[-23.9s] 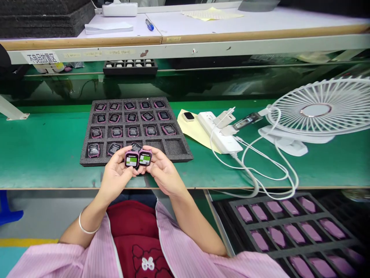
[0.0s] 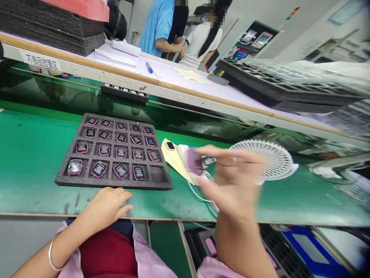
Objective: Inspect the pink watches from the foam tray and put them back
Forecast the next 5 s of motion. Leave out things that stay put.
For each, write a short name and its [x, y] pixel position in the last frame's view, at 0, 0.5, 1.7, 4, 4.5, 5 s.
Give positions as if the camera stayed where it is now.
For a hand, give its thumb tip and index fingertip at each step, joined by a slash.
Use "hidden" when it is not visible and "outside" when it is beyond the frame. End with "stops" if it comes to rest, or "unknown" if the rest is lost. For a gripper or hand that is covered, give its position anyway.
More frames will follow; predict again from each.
pink smartwatch: [195, 162] outside stops
gray foam tray of watches: [117, 151] [117, 151] [96, 165] outside stops
left hand: [129, 206]/[130, 198] [130, 205]/[129, 198] [39, 193]/[30, 175] unknown
right hand: [178, 174]/[184, 159] [162, 181]/[161, 162] [150, 167]/[146, 174] [75, 181]/[71, 165] stops

